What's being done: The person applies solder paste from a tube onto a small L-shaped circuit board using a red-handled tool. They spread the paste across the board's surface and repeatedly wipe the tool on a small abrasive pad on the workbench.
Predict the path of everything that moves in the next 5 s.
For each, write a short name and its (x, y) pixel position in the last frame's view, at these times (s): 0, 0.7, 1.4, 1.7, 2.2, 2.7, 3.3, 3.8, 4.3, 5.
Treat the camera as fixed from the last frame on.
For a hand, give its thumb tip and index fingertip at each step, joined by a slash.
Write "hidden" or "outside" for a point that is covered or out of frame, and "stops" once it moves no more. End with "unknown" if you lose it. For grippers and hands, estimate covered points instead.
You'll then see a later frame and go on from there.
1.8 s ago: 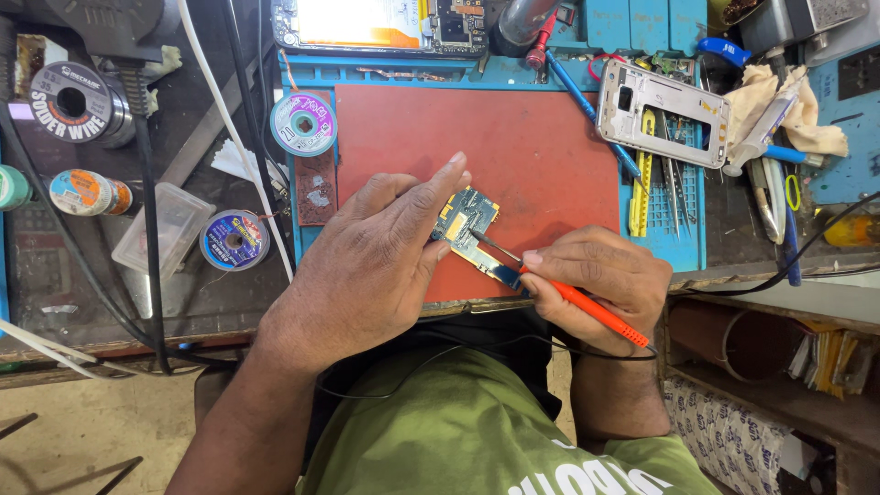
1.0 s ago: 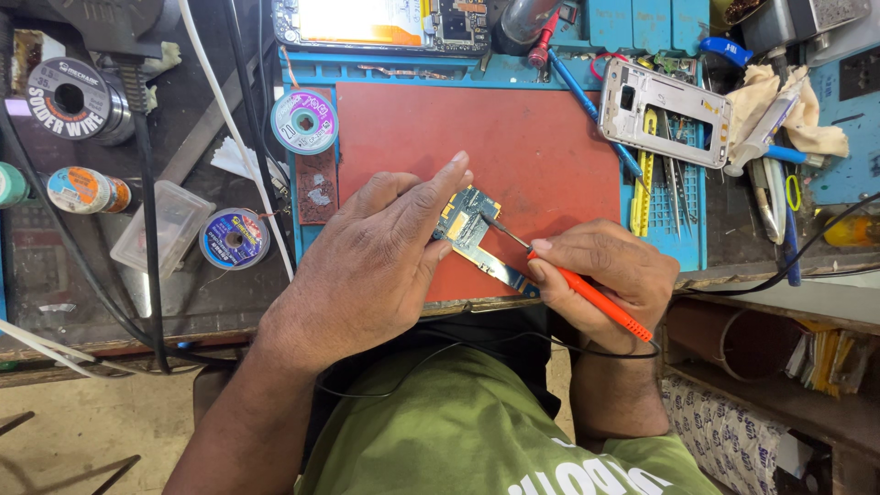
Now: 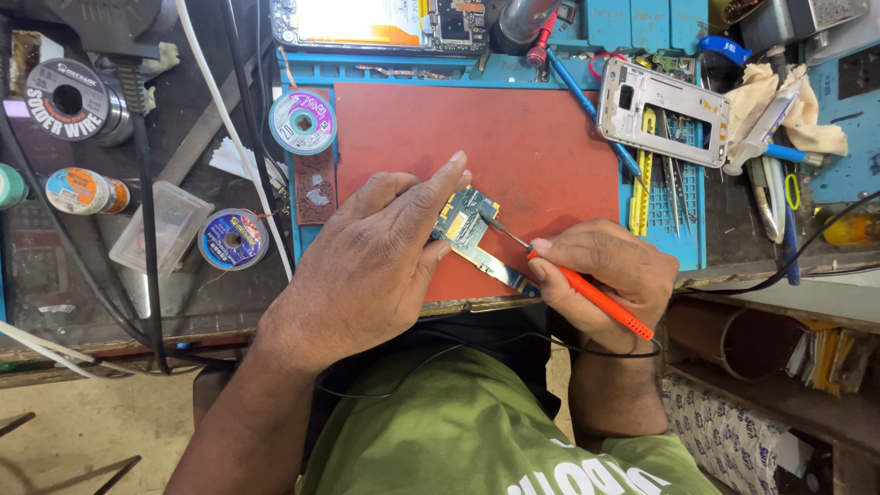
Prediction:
red-handled soldering iron: (587, 290) (588, 291) (587, 289) (587, 289) (590, 285) (586, 298) (588, 293) (583, 300) (580, 305) (578, 305)
right hand: (534, 262)/(545, 244) (533, 266)/(545, 251) (534, 266)/(542, 248) (534, 265)/(542, 247) (537, 260)/(545, 241) (530, 279)/(538, 253) (530, 269)/(540, 248) (526, 282)/(535, 253) stops

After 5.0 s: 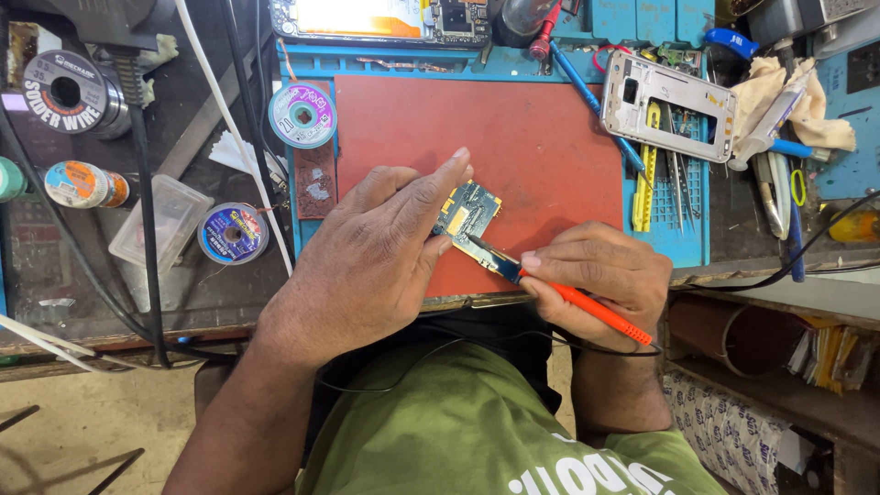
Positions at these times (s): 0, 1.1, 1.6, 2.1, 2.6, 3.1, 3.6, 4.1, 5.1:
red-handled soldering iron: (580, 301) (578, 304) (585, 289) (586, 291) (580, 297) (580, 293) (587, 285) (590, 290) (582, 304)
left hand: (445, 246)/(461, 150) (445, 246)/(459, 148) (445, 247)/(460, 149) (444, 247)/(460, 149) (445, 247)/(459, 149) (445, 247)/(460, 148) (448, 246)/(459, 148) (447, 247)/(459, 148) (466, 257)/(426, 127)
right hand: (523, 279)/(532, 253) (522, 281)/(529, 258) (531, 267)/(542, 246) (530, 269)/(539, 243) (526, 276)/(532, 253) (526, 275)/(535, 252) (533, 258)/(542, 237) (531, 270)/(543, 246) (534, 267)/(544, 249)

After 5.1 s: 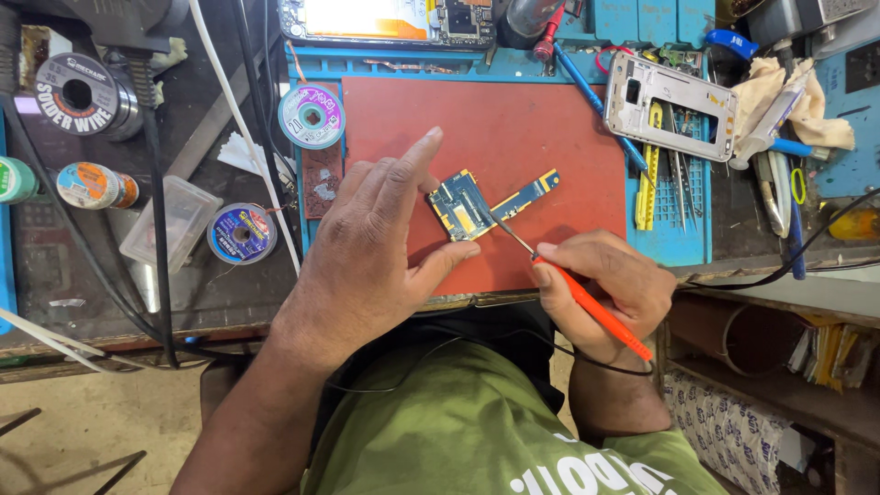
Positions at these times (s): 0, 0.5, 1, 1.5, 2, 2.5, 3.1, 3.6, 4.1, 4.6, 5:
red-handled soldering iron: (587, 301) (584, 302) (582, 310) (578, 309) (576, 307) (574, 307) (569, 305) (567, 301) (562, 305) stops
left hand: (473, 254)/(435, 127) (471, 253)/(435, 134) (471, 256)/(434, 138) (473, 257)/(436, 140) (472, 258)/(435, 142) (473, 261)/(436, 143) (473, 262)/(434, 146) (474, 264)/(437, 146) (474, 266)/(440, 149) stops
right hand: (540, 265)/(550, 247) (536, 262)/(544, 249) (530, 272)/(539, 262) (524, 273)/(531, 258) (522, 268)/(533, 255) (519, 272)/(527, 251) (517, 270)/(525, 250) (514, 268)/(525, 250) (510, 270)/(518, 250) stops

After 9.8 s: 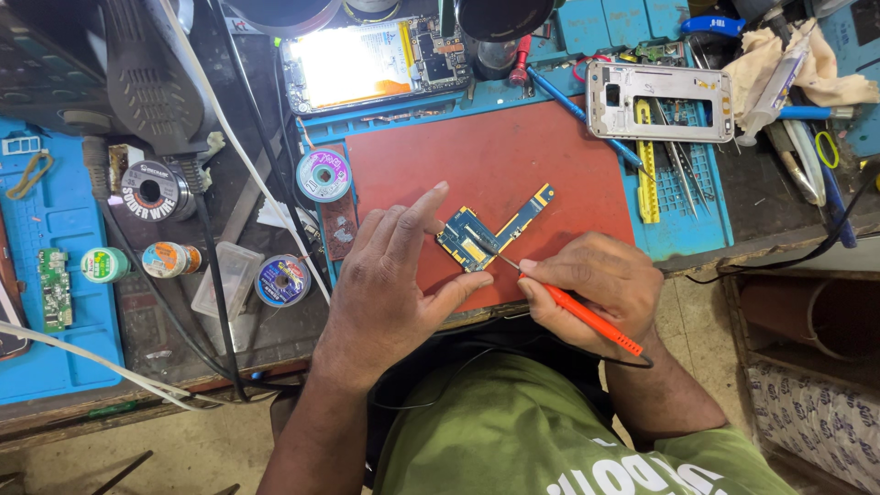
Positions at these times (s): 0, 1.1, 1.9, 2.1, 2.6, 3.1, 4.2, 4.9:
red-handled soldering iron: (579, 311) (582, 307) (586, 310) (587, 311) (585, 310) (606, 307) (592, 304) (595, 300)
left hand: (490, 284)/(438, 184) (488, 283)/(440, 184) (489, 282)/(441, 185) (488, 283)/(443, 184) (488, 283)/(443, 184) (483, 275)/(436, 180) (482, 265)/(428, 173) (482, 266)/(431, 175)
right hand: (523, 281)/(529, 264) (527, 276)/(534, 263) (533, 276)/(537, 264) (535, 276)/(538, 264) (533, 280)/(538, 265) (550, 273)/(560, 252) (538, 270)/(542, 258) (539, 267)/(545, 253)

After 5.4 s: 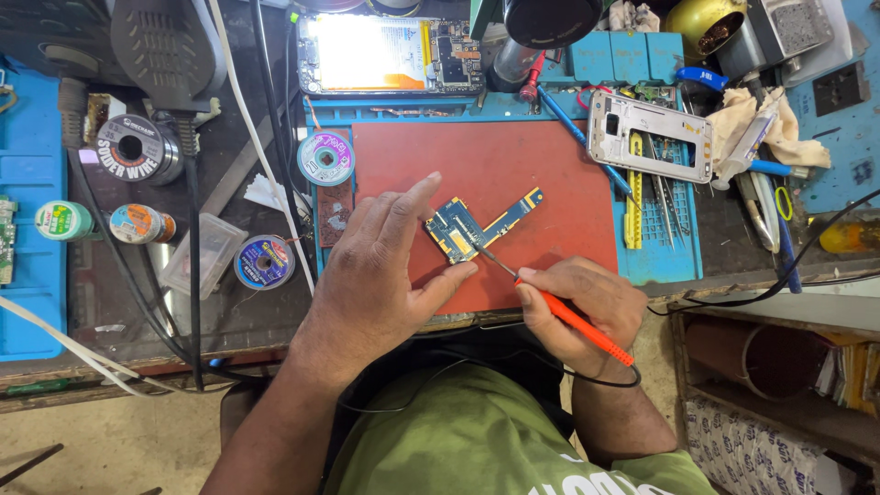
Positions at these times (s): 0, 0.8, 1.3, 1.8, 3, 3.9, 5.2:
right hand: (521, 282)/(529, 270) (520, 278)/(528, 266) (519, 275)/(525, 260) (520, 274)/(525, 259) (526, 268)/(535, 253) (521, 274)/(525, 261) (511, 268)/(520, 252)

